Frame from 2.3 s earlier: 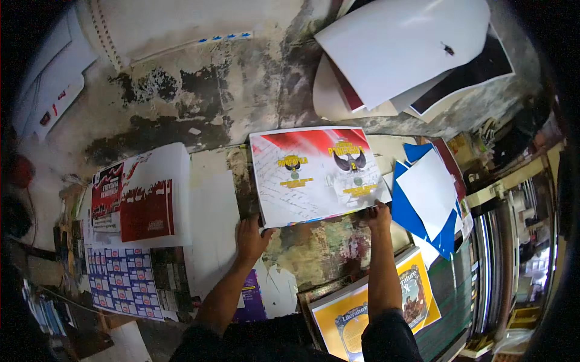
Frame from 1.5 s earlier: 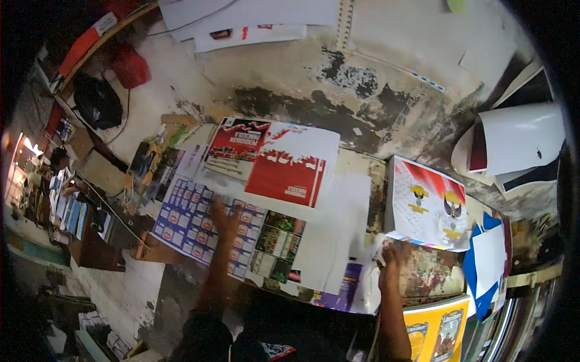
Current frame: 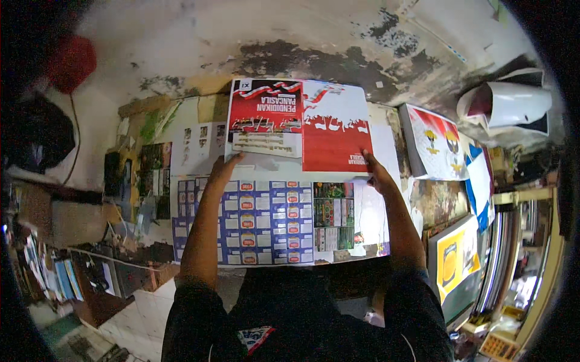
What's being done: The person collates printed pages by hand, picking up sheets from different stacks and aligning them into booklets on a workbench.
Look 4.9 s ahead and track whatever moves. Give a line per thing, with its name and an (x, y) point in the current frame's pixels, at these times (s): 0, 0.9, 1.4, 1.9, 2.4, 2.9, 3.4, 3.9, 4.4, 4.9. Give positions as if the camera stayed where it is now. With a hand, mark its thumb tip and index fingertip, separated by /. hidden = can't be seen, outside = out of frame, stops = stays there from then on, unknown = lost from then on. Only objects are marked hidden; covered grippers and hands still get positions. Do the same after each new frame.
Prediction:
stack of red and white Pendidikan Pancasila cover sheets: (300, 129) (317, 198) (308, 219) (298, 217) (323, 229) (324, 219) (325, 220) (326, 222) (315, 226) (316, 228)
left hand: (242, 155)/(237, 154) (284, 247)/(281, 252) (297, 285)/(295, 270) (255, 264)/(257, 249) (265, 216)/(267, 211) (275, 181)/(276, 160) (238, 200)/(250, 178) (264, 271)/(250, 252) (253, 274)/(240, 256) (246, 224)/(222, 203)
right hand: (368, 151)/(357, 153) (367, 247)/(356, 244) (376, 255)/(355, 247) (342, 277)/(332, 267) (287, 302)/(287, 292) (339, 295)/(344, 291) (387, 250)/(396, 237) (393, 240)/(388, 234) (373, 253)/(371, 248) (372, 269)/(378, 266)

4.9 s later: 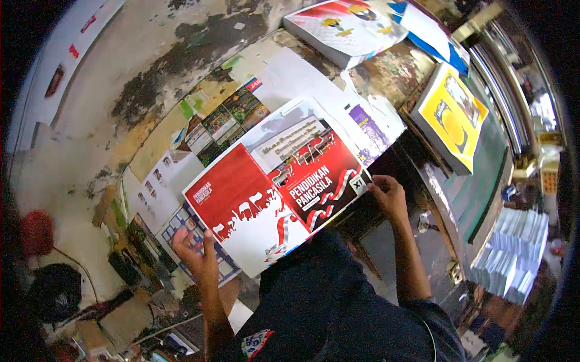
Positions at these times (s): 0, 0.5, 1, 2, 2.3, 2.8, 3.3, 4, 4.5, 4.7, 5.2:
stack of red and white Pendidikan Pancasila cover sheets: (279, 188) (277, 184) (285, 179) (281, 180) (290, 176) (301, 173) (289, 176) (278, 159) (283, 168) (276, 170) (279, 186)
left hand: (208, 232)/(184, 229) (323, 119)/(315, 111) (324, 124)/(318, 118) (323, 126)/(317, 119) (344, 145)/(359, 134) (324, 170)/(336, 174) (301, 188)/(316, 187) (286, 207)/(300, 202) (300, 200)/(310, 197) (327, 179)/(335, 178) (224, 186)/(206, 172)
right hand: (370, 186)/(376, 179) (369, 187)/(374, 180) (358, 177)/(361, 163) (348, 179)/(360, 169) (354, 184)/(360, 177) (362, 191)/(371, 183) (362, 190)/(370, 186) (303, 175)/(328, 149) (339, 175)/(362, 159) (350, 179)/(358, 168) (373, 160)/(363, 168)

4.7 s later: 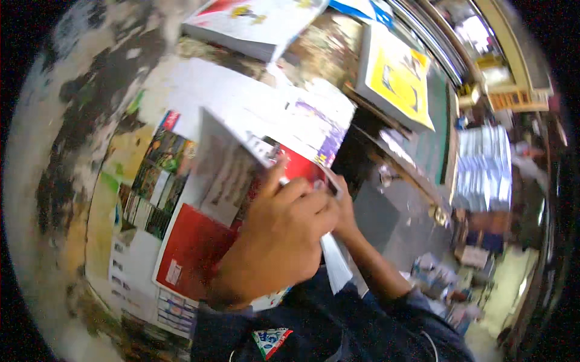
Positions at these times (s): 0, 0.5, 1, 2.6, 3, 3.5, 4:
stack of red and white Pendidikan Pancasila cover sheets: (240, 222) (243, 222) (236, 239) (230, 266) (227, 263) (232, 278) (232, 274)
left hand: (315, 229)/(323, 222) (197, 275)/(169, 269) (239, 320)/(236, 316) (225, 320)/(217, 322) (224, 313)/(216, 322) (244, 335)/(236, 317) (244, 339)/(239, 316)
right hand: (320, 190)/(322, 172) (336, 158)/(325, 168) (333, 197)/(330, 183) (143, 246)/(152, 233) (139, 250)/(152, 238) (207, 325)/(201, 318) (202, 327)/(201, 313)

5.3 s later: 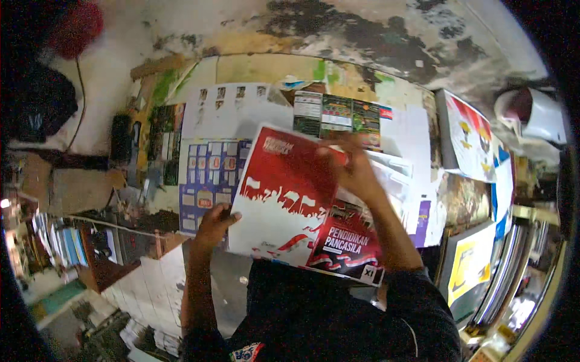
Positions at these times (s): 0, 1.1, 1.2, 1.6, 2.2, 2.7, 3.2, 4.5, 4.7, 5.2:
stack of red and white Pendidikan Pancasila cover sheets: (322, 206) (320, 212) (320, 211) (322, 211) (322, 209) (329, 206) (321, 215) (326, 217) (326, 223) (326, 216)
left hand: (240, 214)/(235, 213) (312, 160)/(312, 153) (312, 159)/(313, 151) (315, 162)/(316, 154) (321, 176)/(315, 163) (314, 133)/(314, 130) (315, 164)/(316, 154) (315, 106)/(309, 106) (319, 158)/(316, 154) (324, 164)/(326, 154)
right hand: (323, 158)/(322, 148) (345, 170)/(345, 160) (347, 170)/(343, 158) (350, 170)/(349, 164) (347, 190)/(343, 170) (343, 240)/(354, 240) (343, 173)/(343, 159) (336, 217)/(342, 214) (317, 295)/(325, 282) (344, 177)/(347, 167)

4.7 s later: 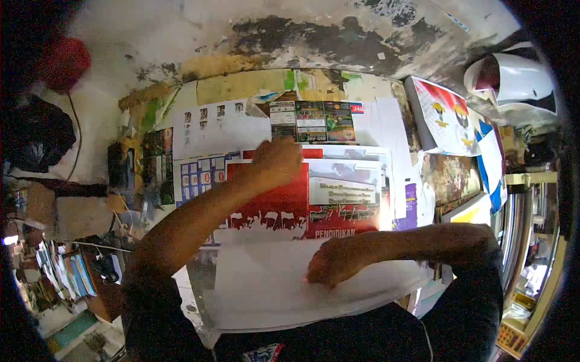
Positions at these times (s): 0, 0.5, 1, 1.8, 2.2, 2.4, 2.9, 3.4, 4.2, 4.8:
left hand: (293, 160)/(290, 157) (301, 166)/(301, 156) (295, 168)/(294, 160) (300, 168)/(294, 160) (292, 144)/(289, 137) (289, 168)/(289, 158) (289, 166)/(291, 159) (293, 174)/(293, 163) (276, 142)/(276, 140) (290, 169)/(281, 157)
right hand: (312, 283)/(318, 271) (321, 173)/(322, 164) (322, 168)/(320, 162) (319, 173)/(319, 162) (310, 248)/(325, 246) (297, 235)/(299, 240) (318, 169)/(318, 160) (319, 174)/(315, 165) (311, 213)/(320, 208) (320, 173)/(321, 158)

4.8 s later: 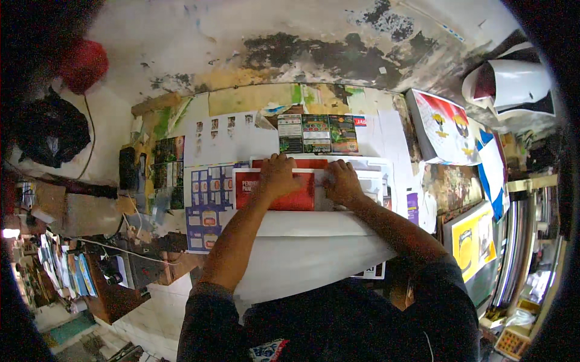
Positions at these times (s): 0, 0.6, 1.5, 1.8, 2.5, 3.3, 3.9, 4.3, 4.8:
left hand: (298, 178)/(289, 166) (295, 175)/(299, 168) (299, 183)/(299, 178) (301, 170)/(294, 172) (293, 180)/(286, 165) (271, 172)/(241, 157) (296, 175)/(293, 170) (295, 174)/(295, 174) (299, 180)/(298, 178)
right hand: (326, 182)/(328, 168) (322, 177)/(323, 171) (324, 183)/(319, 175) (321, 182)/(325, 177) (315, 207)/(317, 202) (325, 182)/(323, 166) (325, 176)/(318, 165) (323, 176)/(314, 164) (324, 182)/(312, 173)

